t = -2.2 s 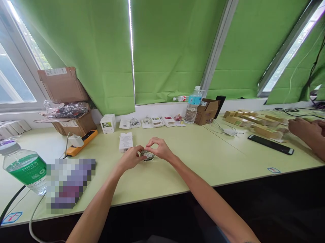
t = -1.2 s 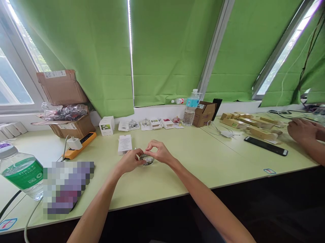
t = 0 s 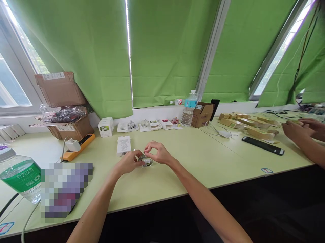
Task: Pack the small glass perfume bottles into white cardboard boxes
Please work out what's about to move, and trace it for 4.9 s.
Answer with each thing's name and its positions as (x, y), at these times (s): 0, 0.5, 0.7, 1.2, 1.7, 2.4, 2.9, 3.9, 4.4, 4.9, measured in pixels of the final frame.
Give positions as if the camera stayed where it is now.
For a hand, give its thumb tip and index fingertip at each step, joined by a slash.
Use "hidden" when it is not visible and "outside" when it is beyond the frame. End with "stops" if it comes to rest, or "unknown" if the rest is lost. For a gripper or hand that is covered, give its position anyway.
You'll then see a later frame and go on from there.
left hand: (145, 162)/(144, 159) (145, 162)/(144, 159) (145, 162)/(144, 159) (144, 161)/(143, 158) (144, 161)/(143, 158) (144, 161)/(144, 159) (144, 161)/(144, 158) (144, 161)/(143, 158) (136, 148)/(135, 149) (135, 155)/(135, 149)
right hand: (146, 154)/(148, 155) (144, 155)/(148, 155) (144, 154)/(148, 155) (144, 153)/(147, 154) (144, 153)/(148, 153) (145, 153)/(147, 153) (145, 153)/(146, 153) (146, 150)/(147, 153) (153, 142)/(150, 147) (153, 143)/(151, 146)

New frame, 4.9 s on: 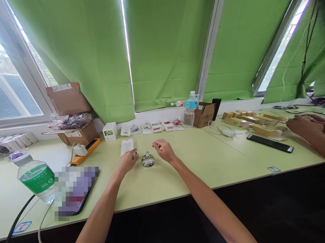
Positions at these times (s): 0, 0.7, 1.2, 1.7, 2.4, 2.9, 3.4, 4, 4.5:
small silver perfume cap: (136, 153) (132, 152) (139, 147) (145, 150) (150, 144) (147, 151) stops
left hand: (138, 157)/(138, 151) (139, 153)/(136, 152) (139, 147)/(140, 142) (143, 150)/(147, 150) (137, 145)/(140, 146) (145, 154)/(146, 156) (145, 155)/(146, 156) (146, 150)/(146, 151) (145, 150)/(147, 152)
right hand: (154, 144)/(153, 148) (155, 144)/(154, 148) (153, 145)/(151, 146) (149, 149)/(145, 146) (152, 145)/(151, 139) (147, 153)/(146, 150) (147, 154)/(146, 151) (149, 148)/(150, 151) (149, 148)/(150, 153)

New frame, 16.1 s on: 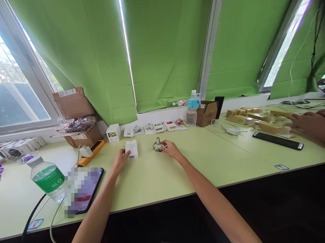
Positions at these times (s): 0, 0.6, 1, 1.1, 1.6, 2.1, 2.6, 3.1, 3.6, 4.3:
white cardboard box with barcode: (132, 150) (135, 152) (142, 154) (143, 154) (142, 149) stops
left hand: (130, 152)/(127, 151) (136, 153)/(131, 150) (138, 154)/(136, 152) (139, 156)/(138, 154) (139, 155)/(136, 148) (140, 155)/(139, 150) (137, 151)/(134, 142) (137, 152)/(139, 149) (137, 152)/(139, 149) (141, 156)/(140, 146)
right hand: (160, 149)/(160, 144) (150, 157)/(148, 154) (148, 157)/(147, 157) (149, 157)/(148, 159) (149, 154)/(147, 149) (150, 154)/(148, 149) (152, 150)/(150, 140) (151, 150)/(147, 147) (151, 151)/(147, 146) (151, 153)/(147, 146)

